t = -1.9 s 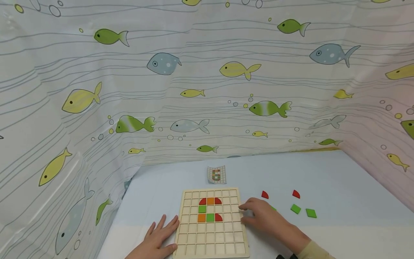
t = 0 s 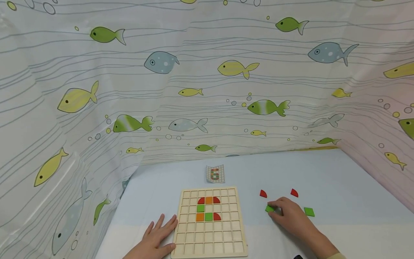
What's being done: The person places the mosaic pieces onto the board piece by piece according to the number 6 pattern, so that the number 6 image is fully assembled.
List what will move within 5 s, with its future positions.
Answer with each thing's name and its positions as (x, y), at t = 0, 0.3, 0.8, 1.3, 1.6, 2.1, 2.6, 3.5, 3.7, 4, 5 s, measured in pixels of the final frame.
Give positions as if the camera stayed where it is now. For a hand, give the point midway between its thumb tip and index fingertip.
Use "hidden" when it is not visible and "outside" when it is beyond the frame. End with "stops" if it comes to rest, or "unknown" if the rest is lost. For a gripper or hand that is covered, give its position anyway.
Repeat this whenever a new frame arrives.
green square mosaic tile: (270, 209) (270, 209) (264, 209) (254, 213) (249, 215) (237, 218) (229, 222) (220, 226) stops
right hand: (264, 212) (264, 213) (258, 212) (248, 216) (242, 218) (231, 222) (223, 226) (213, 229) (211, 230) (210, 230) (214, 226)

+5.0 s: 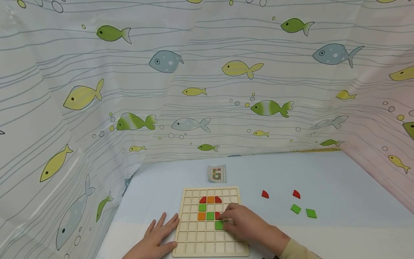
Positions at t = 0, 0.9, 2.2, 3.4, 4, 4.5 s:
red quarter-circle mosaic tile: (265, 194) hidden (263, 195) (262, 201) (257, 204) (246, 215)
right hand: (215, 225) (243, 204) (257, 199) (255, 206) (250, 209) (238, 219)

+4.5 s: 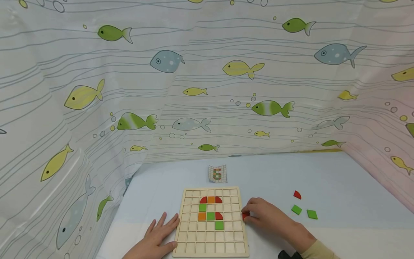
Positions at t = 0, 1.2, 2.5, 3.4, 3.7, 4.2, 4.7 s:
red quarter-circle mosaic tile: (246, 215) (221, 235) stops
right hand: (239, 220) (212, 240) (228, 229) (272, 214) (281, 211) (300, 211) (305, 217)

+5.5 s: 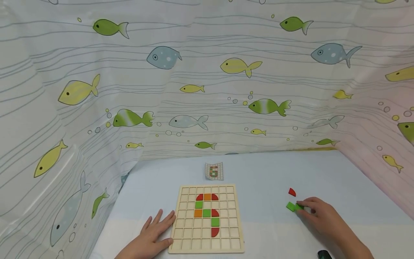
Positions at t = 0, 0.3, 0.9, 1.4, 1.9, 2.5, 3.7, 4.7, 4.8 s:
green square mosaic tile: (299, 207) (283, 207) (251, 212) (229, 219) (216, 225) (207, 233) stops
right hand: (293, 211) (277, 210) (244, 216) (222, 223) (209, 229) (198, 237) (199, 234) (240, 207) (243, 206)

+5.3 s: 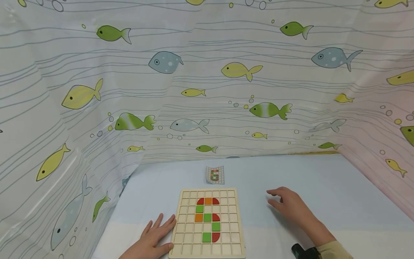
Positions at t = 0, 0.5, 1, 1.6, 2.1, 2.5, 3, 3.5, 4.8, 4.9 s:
red quarter-circle mosaic tile: (294, 197) (294, 197) (292, 197) (288, 197) (285, 199) (280, 197) (263, 201) (241, 210) (197, 233) (197, 234)
right hand: (263, 199) (283, 194) (287, 199) (282, 201) (281, 203) (276, 202) (258, 206) (237, 215) (192, 239) (192, 241)

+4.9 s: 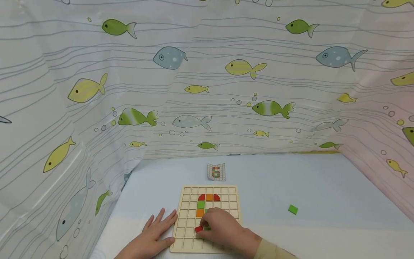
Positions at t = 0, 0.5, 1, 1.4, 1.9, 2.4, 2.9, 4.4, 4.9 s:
green square mosaic tile: (293, 209) (293, 209) (293, 209) (293, 209) (293, 209) (293, 209) (293, 209) (292, 206) (276, 205)
right hand: (193, 236) (193, 238) (193, 239) (202, 228) (226, 218) (251, 211) (274, 207) (287, 209) (271, 210)

